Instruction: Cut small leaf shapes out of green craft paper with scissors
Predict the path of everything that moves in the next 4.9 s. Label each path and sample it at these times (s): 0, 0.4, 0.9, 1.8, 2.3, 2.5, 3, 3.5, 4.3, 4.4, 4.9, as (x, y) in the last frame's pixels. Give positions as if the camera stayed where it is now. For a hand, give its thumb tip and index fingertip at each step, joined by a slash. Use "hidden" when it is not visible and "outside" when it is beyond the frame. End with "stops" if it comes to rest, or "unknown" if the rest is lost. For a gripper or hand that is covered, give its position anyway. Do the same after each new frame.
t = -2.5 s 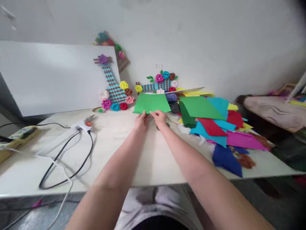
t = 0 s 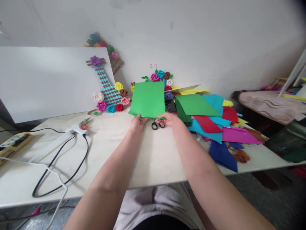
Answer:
green craft paper sheet: (148, 100) (150, 105) (149, 105) (148, 106) (144, 105) (144, 106) (146, 106) (146, 105) (146, 105) (145, 105) (143, 106)
left hand: (140, 115)/(140, 112) (142, 113)/(144, 112) (148, 114)/(148, 114) (147, 115)/(145, 114) (146, 114)/(145, 113) (145, 114)/(144, 113) (146, 114)/(144, 114) (143, 113)/(144, 113) (143, 111)/(144, 112) (144, 112)/(145, 112) (142, 113)/(142, 113)

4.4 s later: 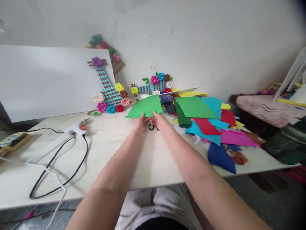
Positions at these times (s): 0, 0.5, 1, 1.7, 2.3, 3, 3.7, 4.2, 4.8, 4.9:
green craft paper sheet: (146, 107) (144, 107) (144, 107) (149, 106) (151, 105) (149, 106) (149, 107) (151, 106) (154, 105) (154, 106)
left hand: (144, 113)/(145, 113) (142, 115)/(142, 114) (142, 114)/(143, 114) (139, 114)/(141, 113) (136, 115)/(140, 113) (133, 115)/(136, 115) (143, 112)/(143, 114) (136, 114)/(139, 114) (139, 110)/(142, 115) (146, 112)/(146, 116)
right hand: (153, 111)/(151, 115) (156, 111)/(154, 114) (154, 111)/(154, 114) (157, 110)/(158, 113) (155, 111)/(155, 114) (153, 111)/(154, 115) (148, 114)/(149, 116) stops

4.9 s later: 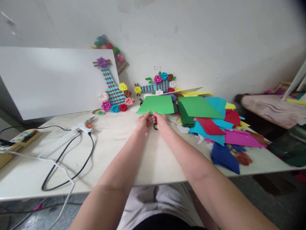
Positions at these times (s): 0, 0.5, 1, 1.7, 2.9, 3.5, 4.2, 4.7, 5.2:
green craft paper sheet: (157, 105) (150, 106) (147, 106) (149, 107) (149, 111) (165, 97) (159, 100) (157, 106) (157, 106)
left hand: (149, 111)/(149, 115) (144, 114)/(144, 114) (141, 114)/(143, 113) (134, 116)/(136, 112) (136, 111)/(136, 111) (146, 112)/(147, 113) (147, 112)/(145, 115) (150, 115)/(148, 113) (152, 117)/(148, 112)
right hand: (153, 112)/(154, 115) (156, 112)/(157, 114) (158, 112)/(156, 114) (154, 116)/(155, 122) (166, 103)/(163, 104) (174, 101)/(172, 100) (162, 113)/(162, 110) (161, 127)/(160, 125) (159, 123)/(159, 121)

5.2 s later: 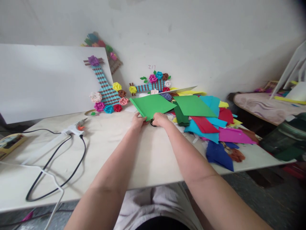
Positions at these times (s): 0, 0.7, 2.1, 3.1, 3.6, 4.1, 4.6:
black-handled scissors: (153, 123) (159, 123) (150, 122) (147, 122) stops
left hand: (147, 117)/(143, 112) (143, 114)/(141, 115) (141, 114)/(141, 113) stops
right hand: (155, 123)/(154, 121) (157, 127)/(159, 127) (147, 115)/(148, 125) (147, 115)/(148, 124) (146, 116)/(148, 124) (145, 117)/(148, 125) (144, 118)/(148, 125)

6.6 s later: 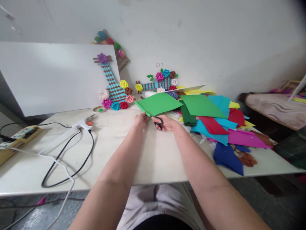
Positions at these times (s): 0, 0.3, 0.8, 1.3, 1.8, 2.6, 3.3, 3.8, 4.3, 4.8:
right hand: (151, 117)/(154, 123) (153, 115)/(154, 122) (152, 114)/(154, 122) (150, 116)/(154, 122) (146, 120)/(153, 117) (150, 116)/(153, 122) stops

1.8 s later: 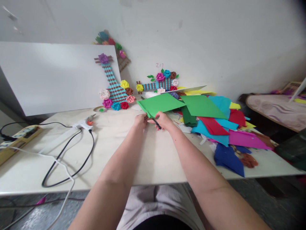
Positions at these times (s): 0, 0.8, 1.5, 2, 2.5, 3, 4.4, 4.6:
right hand: (147, 120)/(154, 117) (151, 116)/(154, 122) (151, 116)/(153, 122) (151, 117)/(154, 123) (151, 118)/(154, 123) stops

